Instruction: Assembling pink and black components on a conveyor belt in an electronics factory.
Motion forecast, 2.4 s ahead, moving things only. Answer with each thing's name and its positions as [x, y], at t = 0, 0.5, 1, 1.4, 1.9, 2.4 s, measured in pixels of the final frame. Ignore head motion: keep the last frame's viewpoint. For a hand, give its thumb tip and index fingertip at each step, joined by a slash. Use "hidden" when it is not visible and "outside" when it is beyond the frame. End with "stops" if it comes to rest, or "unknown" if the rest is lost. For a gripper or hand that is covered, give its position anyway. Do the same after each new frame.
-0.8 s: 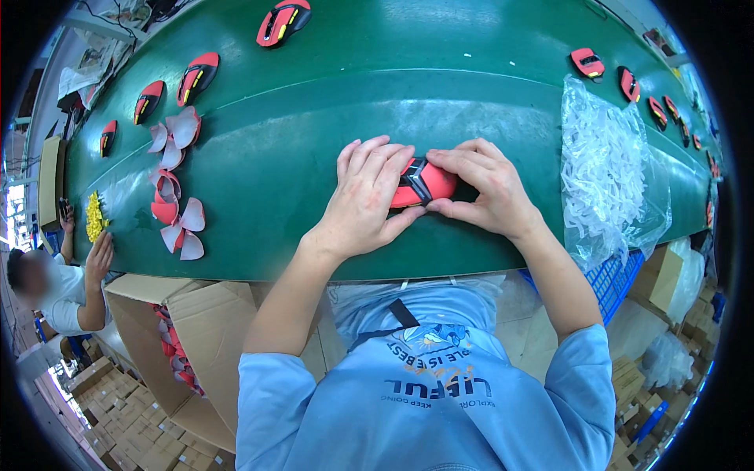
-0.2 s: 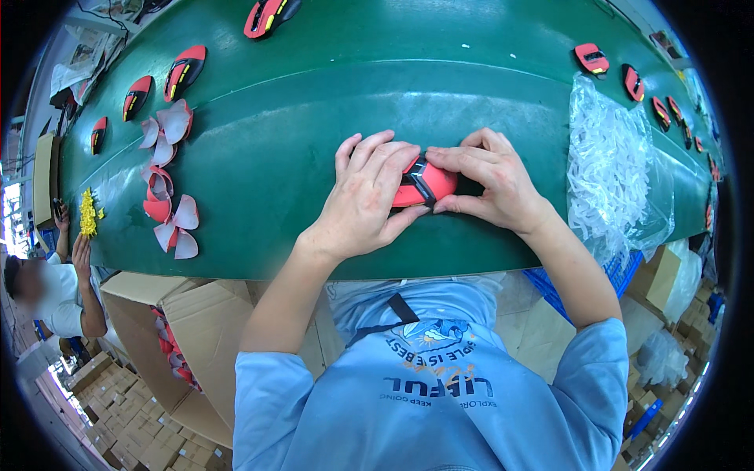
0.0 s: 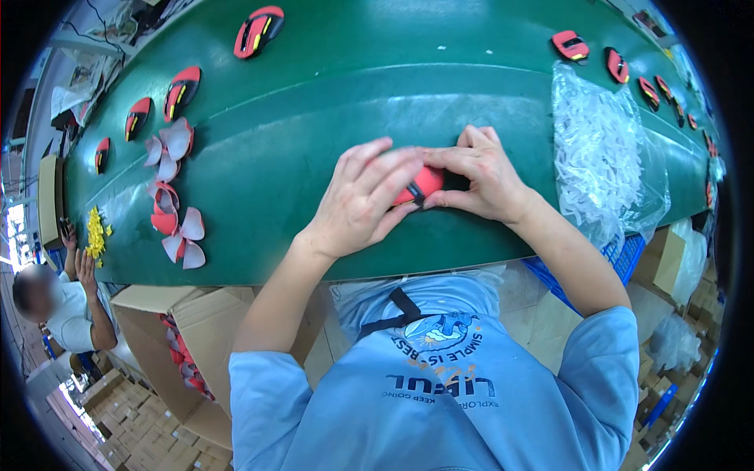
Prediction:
pink and black computer mouse: [415, 185] [408, 181] [344, 91] [312, 8] stops
pink and black mouse without rear cover: [570, 46] [570, 46] [570, 46] [563, 44] [491, 120] [428, 170]
left hand: [409, 202]/[417, 159] [379, 216]/[395, 185] [375, 112]/[379, 74] [563, 59]/[536, 9] [451, 136]/[453, 69] [408, 192]/[406, 141]
right hand: [432, 204]/[422, 154] [314, 190]/[318, 152] [464, 139]/[460, 132] [558, 211]/[558, 202] [601, 157]/[606, 154] [637, 141]/[639, 140]

